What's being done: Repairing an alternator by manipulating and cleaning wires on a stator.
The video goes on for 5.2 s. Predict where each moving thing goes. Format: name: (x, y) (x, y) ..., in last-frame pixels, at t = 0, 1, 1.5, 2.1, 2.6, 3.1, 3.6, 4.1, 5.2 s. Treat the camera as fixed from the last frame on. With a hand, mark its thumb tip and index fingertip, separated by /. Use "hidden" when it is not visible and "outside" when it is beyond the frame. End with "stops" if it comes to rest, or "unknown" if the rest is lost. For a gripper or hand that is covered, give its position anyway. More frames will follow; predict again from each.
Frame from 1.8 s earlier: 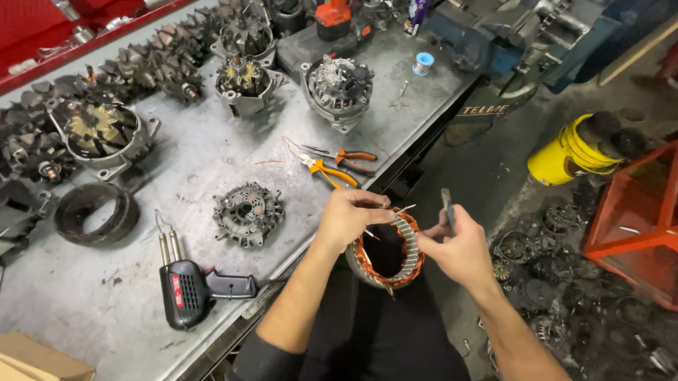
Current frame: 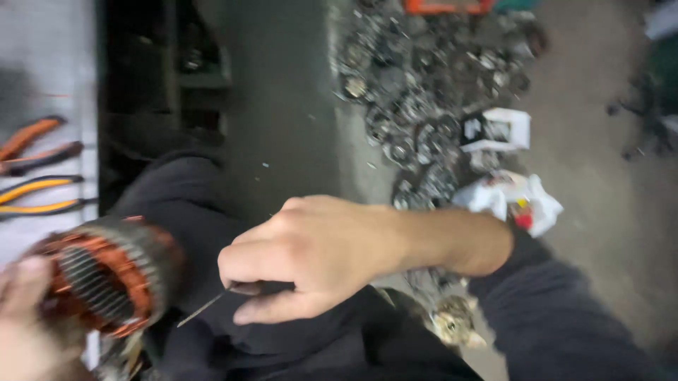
copper-wound stator ring: (108, 277) (106, 299) (32, 363) outside (121, 259) (186, 261) (193, 251) (196, 259) (181, 242)
small scraping knife: (238, 293) (98, 236) outside outside (102, 172) (184, 181) (185, 168) (199, 174) (184, 144)
left hand: (44, 264)/(56, 248) (79, 290)/(45, 269) outside outside (40, 267)/(38, 238) (135, 244)/(130, 221) (151, 228)/(140, 207) (155, 212)/(154, 210) (73, 227)/(90, 204)
right hand: (244, 309)/(253, 282) (112, 302)/(133, 247) (17, 319)/(34, 278) outside (124, 218)/(134, 199) (193, 213)/(201, 207) (187, 206)/(203, 194) (192, 211)/(214, 200) (172, 189)/(200, 172)

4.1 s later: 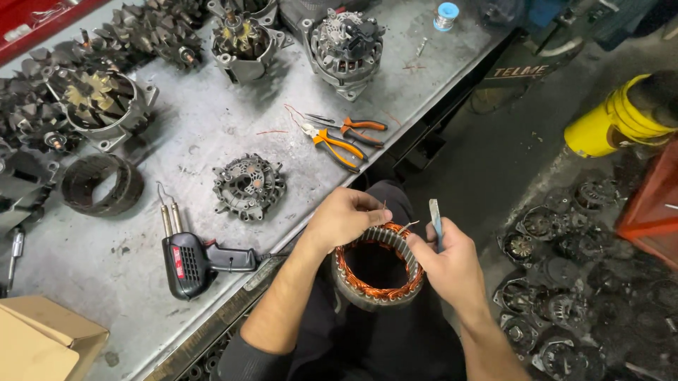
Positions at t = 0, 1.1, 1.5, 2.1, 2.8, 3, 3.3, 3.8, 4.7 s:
copper-wound stator ring: (378, 266) (386, 249) (388, 264) (396, 266) (401, 269) (405, 269) stops
small scraping knife: (435, 222) (446, 198) (443, 213) (419, 175) hidden hidden hidden hidden hidden
left hand: (390, 219)/(383, 214) (360, 192)/(367, 184) (392, 219)/(388, 210) (399, 223)/(394, 215) (407, 223)/(405, 215) (411, 224)/(408, 216) (412, 226)/(408, 216) (416, 228)/(411, 219) (414, 228)/(411, 221)
right hand: (408, 238)/(425, 243) (411, 215)/(435, 220) (413, 228)/(438, 234) (399, 210)/(427, 196) (427, 214)/(453, 217) (438, 214)/(465, 216) (441, 216)/(466, 218) (436, 223)/(465, 223) (439, 216)/(470, 218)

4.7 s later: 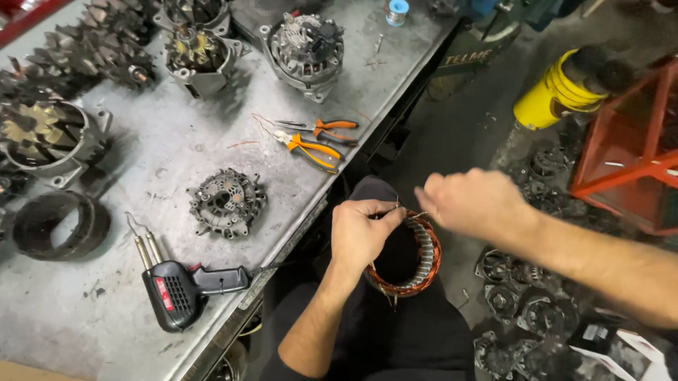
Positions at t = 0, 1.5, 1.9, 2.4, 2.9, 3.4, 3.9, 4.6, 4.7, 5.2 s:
right hand: (422, 198)/(450, 196) (424, 195)/(453, 189) (417, 204)/(441, 196) (418, 203)/(439, 196) (417, 204)/(441, 198) (417, 201)/(440, 197) (414, 202)/(438, 197) (424, 202)/(451, 198) (424, 202)/(453, 200) (450, 185)/(475, 196)

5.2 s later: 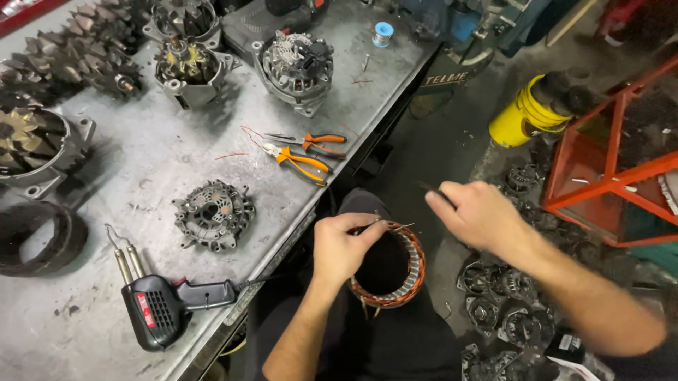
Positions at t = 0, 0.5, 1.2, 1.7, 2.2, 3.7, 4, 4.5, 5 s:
copper-wound stator ring: (387, 265) (367, 269) (383, 230) (380, 240) (386, 236) (374, 234) (375, 239) (372, 224) (381, 231)
small scraping knife: (436, 194) (399, 209) (443, 217) (441, 240) (449, 231) (435, 194) (436, 230) (406, 183) (414, 181)
left hand: (385, 226)/(377, 219) (359, 243)/(349, 229) (364, 182)/(356, 166) (384, 198)/(391, 185) (388, 192)/(388, 181) (393, 188)/(392, 183) (398, 196)/(397, 193) (397, 183)/(394, 185) (401, 191)/(398, 188)
right hand: (429, 200)/(452, 210) (389, 216)/(393, 232) (410, 223)/(418, 205) (405, 256)/(419, 232) (423, 241)/(431, 226) (411, 203)/(414, 203) (420, 235)/(417, 219) (409, 187)/(404, 197) (424, 185)/(422, 183)

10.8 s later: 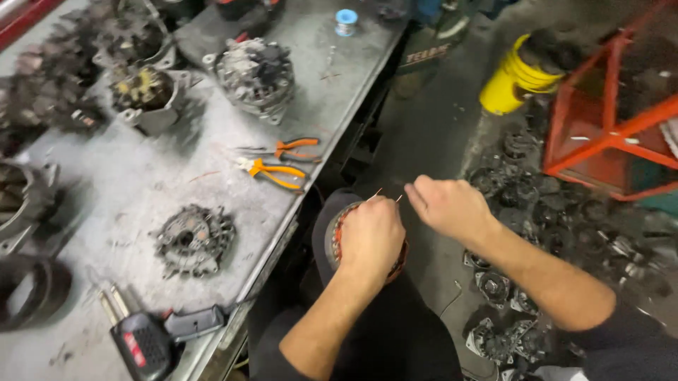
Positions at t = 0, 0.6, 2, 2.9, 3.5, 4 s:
copper-wound stator ring: (366, 241) (368, 252) (363, 261) stops
right hand: (412, 195)/(430, 202) (415, 216)/(427, 221) (402, 210)/(414, 216) (396, 208)/(417, 215) (407, 201)/(427, 209) (401, 210)/(421, 220)

